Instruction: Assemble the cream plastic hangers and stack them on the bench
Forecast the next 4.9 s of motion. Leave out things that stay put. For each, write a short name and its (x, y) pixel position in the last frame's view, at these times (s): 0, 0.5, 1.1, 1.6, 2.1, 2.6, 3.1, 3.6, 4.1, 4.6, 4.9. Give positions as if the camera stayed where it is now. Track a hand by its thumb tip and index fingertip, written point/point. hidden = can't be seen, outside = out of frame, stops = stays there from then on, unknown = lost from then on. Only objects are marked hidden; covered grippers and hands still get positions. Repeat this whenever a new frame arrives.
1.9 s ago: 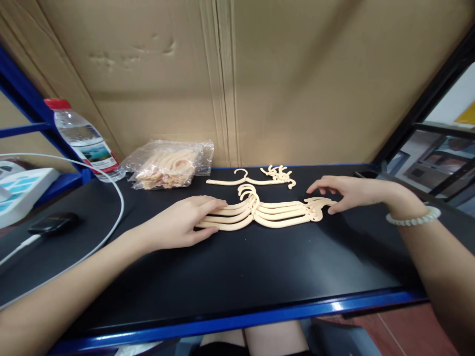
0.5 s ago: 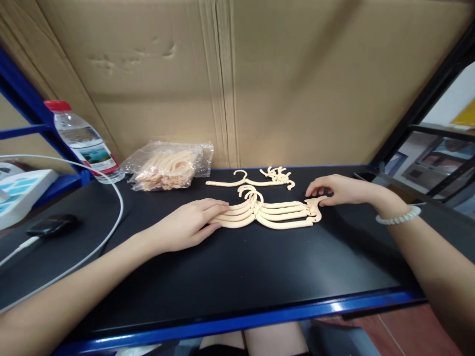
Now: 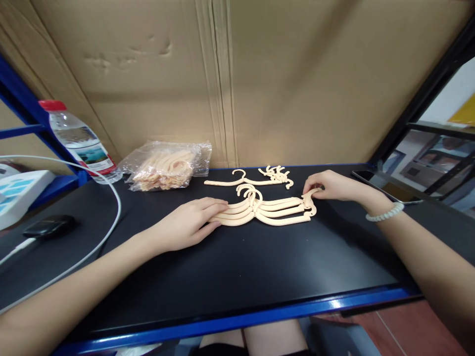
left hand: (220, 221)/(231, 210) (220, 221)/(231, 209) (220, 221)/(231, 209) (220, 221)/(230, 210) (220, 221)/(232, 209) (220, 221)/(231, 209) (219, 221)/(231, 208) (206, 199)/(203, 197) (212, 190)/(218, 187) (219, 189)/(220, 181) (215, 179)/(217, 180)
right hand: (315, 193)/(306, 198) (322, 199)/(298, 192) (319, 208)/(301, 196) (321, 206)/(309, 197) (306, 228)/(284, 191) (312, 218)/(291, 195) (327, 210)/(303, 185) (313, 173)/(308, 174) (292, 178)/(289, 180) (283, 183)/(289, 183) (282, 177)/(285, 177)

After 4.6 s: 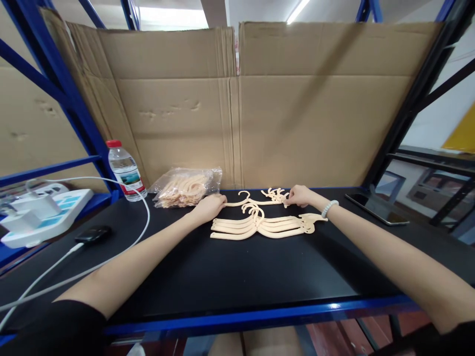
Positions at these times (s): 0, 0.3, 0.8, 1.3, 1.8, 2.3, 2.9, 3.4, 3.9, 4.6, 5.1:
cream plastic hanger: (248, 201) (248, 194) (248, 172) (249, 178) (248, 180) (252, 189) (219, 211) (222, 211) (223, 213) (225, 215) (226, 216)
left hand: (228, 207)/(229, 201) (226, 199)/(227, 199) (219, 190)/(220, 189) (219, 199)/(218, 195) (220, 203)/(219, 199) (224, 207)/(221, 202) (236, 218)/(237, 212) (237, 221)/(234, 218) (238, 222)/(235, 216) (239, 225)/(237, 220) (241, 226)/(239, 222)
right hand: (284, 203)/(289, 203) (283, 198)/(286, 198) (294, 194)/(294, 191) (298, 189)/(300, 192) (294, 187)/(295, 195) (289, 193)/(291, 196) (279, 202)/(279, 206) (274, 212)/(281, 219) (275, 213)/(283, 218) (273, 215)/(282, 219) (272, 216)/(279, 219)

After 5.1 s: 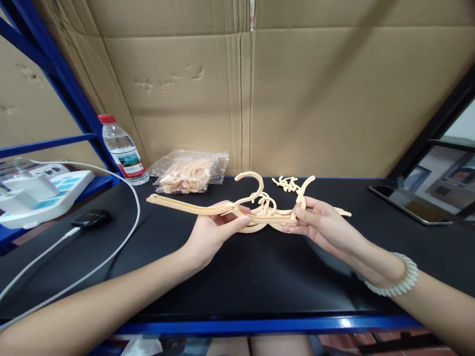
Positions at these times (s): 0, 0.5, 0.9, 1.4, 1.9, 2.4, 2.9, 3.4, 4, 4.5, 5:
cream plastic hanger: (233, 207) (229, 204) (228, 204) (260, 195) (268, 229) (270, 229) (268, 227) (270, 228) (269, 233) stops
left hand: (250, 219)/(248, 214) (251, 215)/(245, 212) (249, 214)/(244, 210) (231, 201)/(226, 196) (236, 236)/(233, 236) (239, 238)/(234, 240) (238, 237)/(232, 237) (237, 237)/(240, 233) (237, 233)/(237, 230) (237, 235)/(237, 234) (238, 235)/(235, 236)
right hand: (289, 208)/(297, 213) (292, 205)/(302, 209) (312, 191)/(313, 194) (351, 191)/(351, 191) (343, 219)/(344, 219) (340, 220)/(345, 222) (345, 225)/(344, 226) (340, 220)/(333, 216) (335, 197)/(333, 196) stops

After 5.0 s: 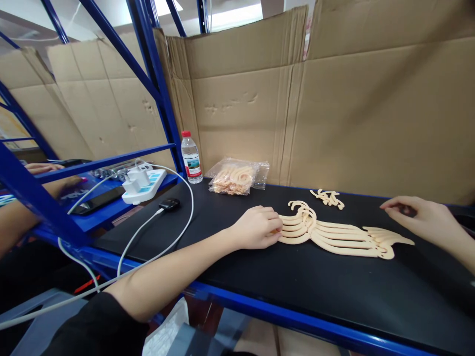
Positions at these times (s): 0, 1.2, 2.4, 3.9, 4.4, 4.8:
bunch of cream plastic hangers: (310, 225) (310, 225) (310, 225) (309, 222) (307, 213) (306, 210)
cream plastic hanger: (310, 237) (310, 237) (310, 237) (309, 235) (306, 224) (306, 219)
left hand: (280, 233)/(277, 234) (276, 225)/(275, 228) (274, 221)/(274, 223) (298, 252)/(294, 218) (297, 238)/(294, 211) (296, 233)/(293, 209)
right hand: (388, 212)/(384, 212) (382, 215)/(377, 214) (372, 209)/(368, 212) (321, 243)/(324, 218) (317, 231)/(320, 210) (316, 226)/(319, 206)

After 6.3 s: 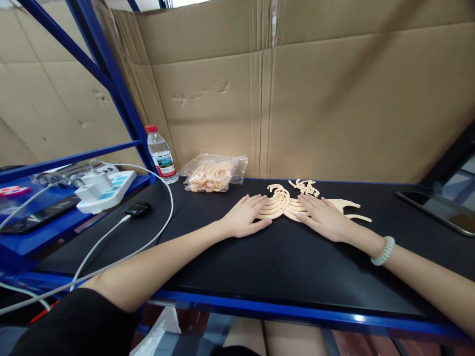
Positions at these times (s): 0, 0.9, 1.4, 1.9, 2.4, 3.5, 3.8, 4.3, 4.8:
left hand: (272, 222)/(272, 201) (245, 194)/(249, 192) (246, 189)/(250, 184) (247, 187)/(252, 179) (247, 186)/(251, 179) (260, 206)/(262, 196) (262, 219)/(261, 211) stops
right hand: (296, 214)/(297, 198) (312, 204)/(302, 205) (346, 185)/(339, 186) (354, 187)/(348, 186) (356, 179)/(348, 178) (347, 209)/(336, 199) (345, 206)/(337, 202) (344, 199)/(345, 199) (347, 194)/(342, 195)

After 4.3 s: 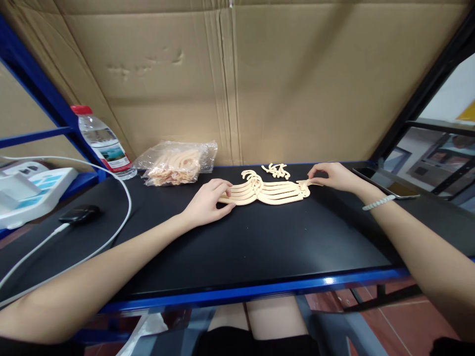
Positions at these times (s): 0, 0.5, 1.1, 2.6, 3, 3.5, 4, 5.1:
cream plastic hanger: (258, 199) (257, 199) (257, 199) (257, 199) (257, 199) (258, 198) (259, 200) (280, 173)
cream plastic hanger end piece: hidden hidden (285, 172) (275, 167) (242, 196) (215, 180) stops
left hand: (233, 204)/(230, 200) (232, 206)/(233, 199) (227, 193)/(228, 192) (227, 187)/(228, 183) (249, 207)/(250, 192) (233, 187)/(230, 189) (227, 183)/(217, 184) (233, 189)/(224, 190)
right hand: (309, 180)/(311, 180) (312, 175)/(308, 177) (288, 170)/(288, 173) (285, 171)/(283, 168) (256, 200)/(255, 196) (258, 198)/(262, 203) (265, 202)/(275, 205) (275, 174)/(278, 182)

